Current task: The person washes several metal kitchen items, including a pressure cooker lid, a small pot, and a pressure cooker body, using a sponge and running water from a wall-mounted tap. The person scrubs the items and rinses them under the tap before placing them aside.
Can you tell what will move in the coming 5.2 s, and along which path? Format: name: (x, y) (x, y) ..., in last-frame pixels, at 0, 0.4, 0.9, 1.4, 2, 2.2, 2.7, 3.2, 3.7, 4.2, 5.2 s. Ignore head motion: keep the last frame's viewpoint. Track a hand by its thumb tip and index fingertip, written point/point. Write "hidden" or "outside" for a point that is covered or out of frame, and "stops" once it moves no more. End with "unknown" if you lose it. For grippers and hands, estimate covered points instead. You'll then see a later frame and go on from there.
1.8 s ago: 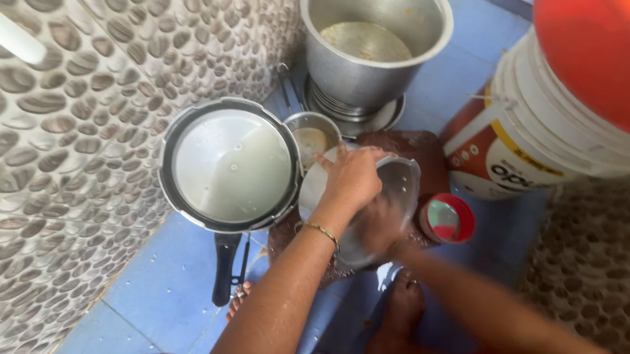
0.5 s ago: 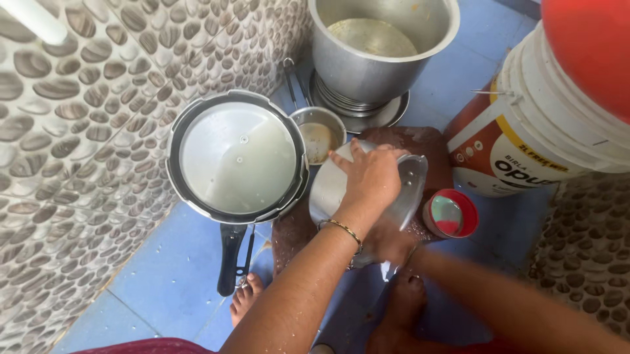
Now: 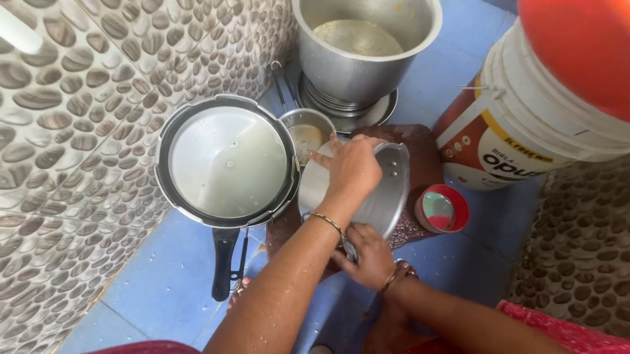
blue-grey scrubbing sponge: (348, 250) hidden hidden hidden (336, 252) (335, 233) (372, 167) (336, 200) (314, 198) (321, 203) (334, 212)
left hand: (369, 164)/(386, 145) (355, 157)/(353, 157) (372, 162)/(366, 169) (377, 161)/(368, 168) (363, 152)/(360, 160) (352, 155)/(366, 125) (370, 163)/(379, 146) (364, 148)/(370, 134) (368, 152)/(382, 137) (364, 150)/(376, 131) (349, 155)/(354, 134)
right hand: (341, 252)/(341, 231) (315, 218)/(319, 215) (337, 244)/(334, 235) (334, 254)/(336, 233) (337, 262)/(334, 236) (327, 232)/(333, 211) (348, 228)/(350, 203) (342, 221)/(334, 203) (321, 200)/(323, 178) (315, 176)/(310, 167) (330, 216)/(331, 203)

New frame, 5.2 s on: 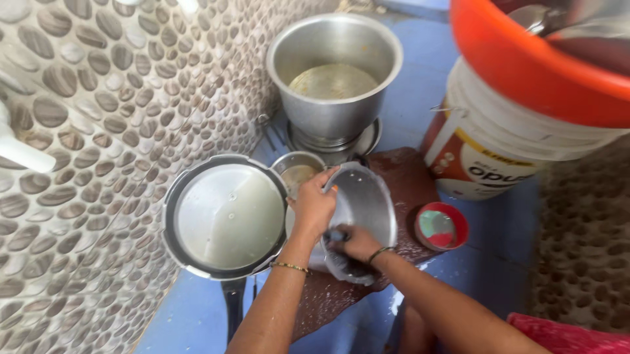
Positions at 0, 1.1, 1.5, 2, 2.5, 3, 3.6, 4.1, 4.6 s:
small aluminium pressure cooker body with black handles: (346, 222) (374, 240) (363, 231) (373, 237) (361, 222) (352, 235) (356, 220) (348, 241) (377, 230)
blue-grey scrubbing sponge: (336, 242) (419, 202) (391, 202) (382, 191) (371, 192) (377, 203) (379, 225) (374, 218) (392, 199)
left hand: (338, 189)/(340, 169) (391, 226)/(379, 215) (361, 179)/(357, 190) (358, 199)/(361, 199) (355, 183)/(359, 191) (352, 179)/(357, 190) (374, 179)/(376, 186) (350, 188)/(358, 197) (381, 186)/(383, 193)
right hand: (333, 246)/(332, 233) (417, 231)/(409, 199) (378, 203)/(386, 186) (365, 226)/(383, 178) (359, 241)/(385, 177) (341, 275)/(370, 200) (355, 257)/(390, 195) (370, 236)/(376, 210) (401, 203)/(403, 197)

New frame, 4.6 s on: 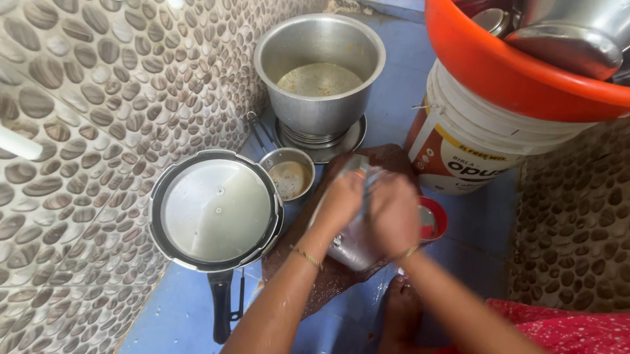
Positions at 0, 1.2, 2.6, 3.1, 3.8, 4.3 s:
small aluminium pressure cooker body with black handles: (356, 218) (342, 221) (325, 231) (346, 211) (316, 222) (313, 228)
blue-grey scrubbing sponge: (370, 189) (381, 189) (326, 196) (394, 201) (337, 192) (339, 189)
left hand: (359, 176)/(362, 183) (360, 182)/(359, 191) (314, 174)/(322, 188) (316, 185)/(320, 186) (269, 202)/(283, 204) (272, 191)/(283, 195)
right hand: (378, 192)/(381, 187) (391, 187)/(390, 195) (338, 193)/(336, 188) (408, 188)/(391, 190) (333, 197)/(340, 189) (333, 186)/(333, 172)

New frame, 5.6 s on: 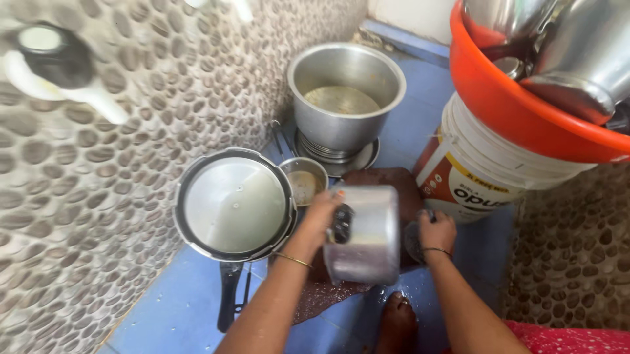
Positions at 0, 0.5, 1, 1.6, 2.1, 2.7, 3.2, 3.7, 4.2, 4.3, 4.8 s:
small aluminium pressure cooker body with black handles: (361, 234) (361, 205) (229, 195) (238, 194) (247, 201) (219, 208) (226, 225) (235, 193) (206, 193) (206, 202) (213, 227)
white tap with black knob: (54, 55) (54, 55) (30, 63) (53, 71) stops
left hand: (340, 193)/(344, 196) (345, 160)/(344, 161) (186, 162)/(193, 165) (201, 158)/(207, 159) (212, 157)/(215, 157) (176, 173)/(183, 178) (158, 204)/(170, 210) (201, 220)/(214, 218) (176, 231)/(186, 243) (140, 197)/(151, 211) (162, 158)/(178, 167)
right hand: (423, 211)/(434, 210) (410, 188)/(417, 188) (71, 81)/(93, 41) (163, 153)/(150, 139) (172, 178)/(165, 180) (174, 209)/(172, 185) (265, 164)/(261, 174) (278, 180)/(274, 180) (215, 139)/(217, 141) (204, 150)/(206, 151) (193, 194)/(192, 192)

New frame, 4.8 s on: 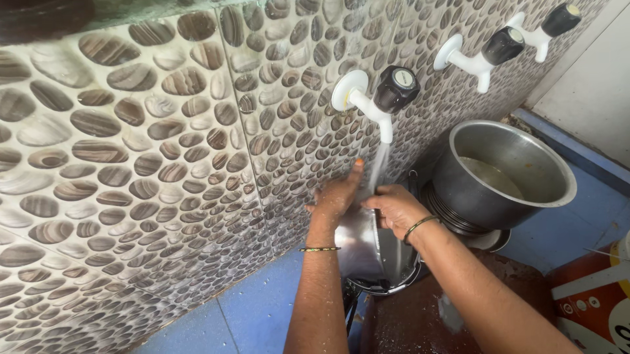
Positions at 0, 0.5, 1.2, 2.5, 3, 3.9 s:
small aluminium pressure cooker body with black handles: (364, 236) (374, 232) (375, 229) (380, 231) (385, 221) (388, 222)
left hand: (357, 164)/(349, 173) (369, 195)/(338, 186) (369, 203)/(364, 192) (324, 221)/(331, 196) (337, 227)/(332, 198) (376, 198)/(396, 176)
right hand: (365, 202)/(362, 200) (370, 186)/(366, 189) (355, 224)/(349, 221) (422, 280)/(418, 277) (437, 268)/(433, 269) (367, 242)/(366, 237)

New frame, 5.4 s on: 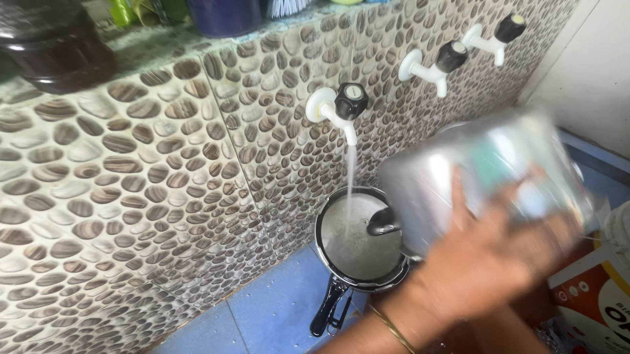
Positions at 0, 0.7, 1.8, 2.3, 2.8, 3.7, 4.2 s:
small aluminium pressure cooker body with black handles: (477, 187) (316, 253) (209, 216) hidden outside outside outside
left hand: (531, 252)/(569, 226) (320, 203)/(344, 181) (247, 148)/(225, 86) outside outside outside outside
right hand: (451, 222)/(475, 197) (405, 142)/(415, 104) (313, 259)/(289, 232) outside outside outside outside

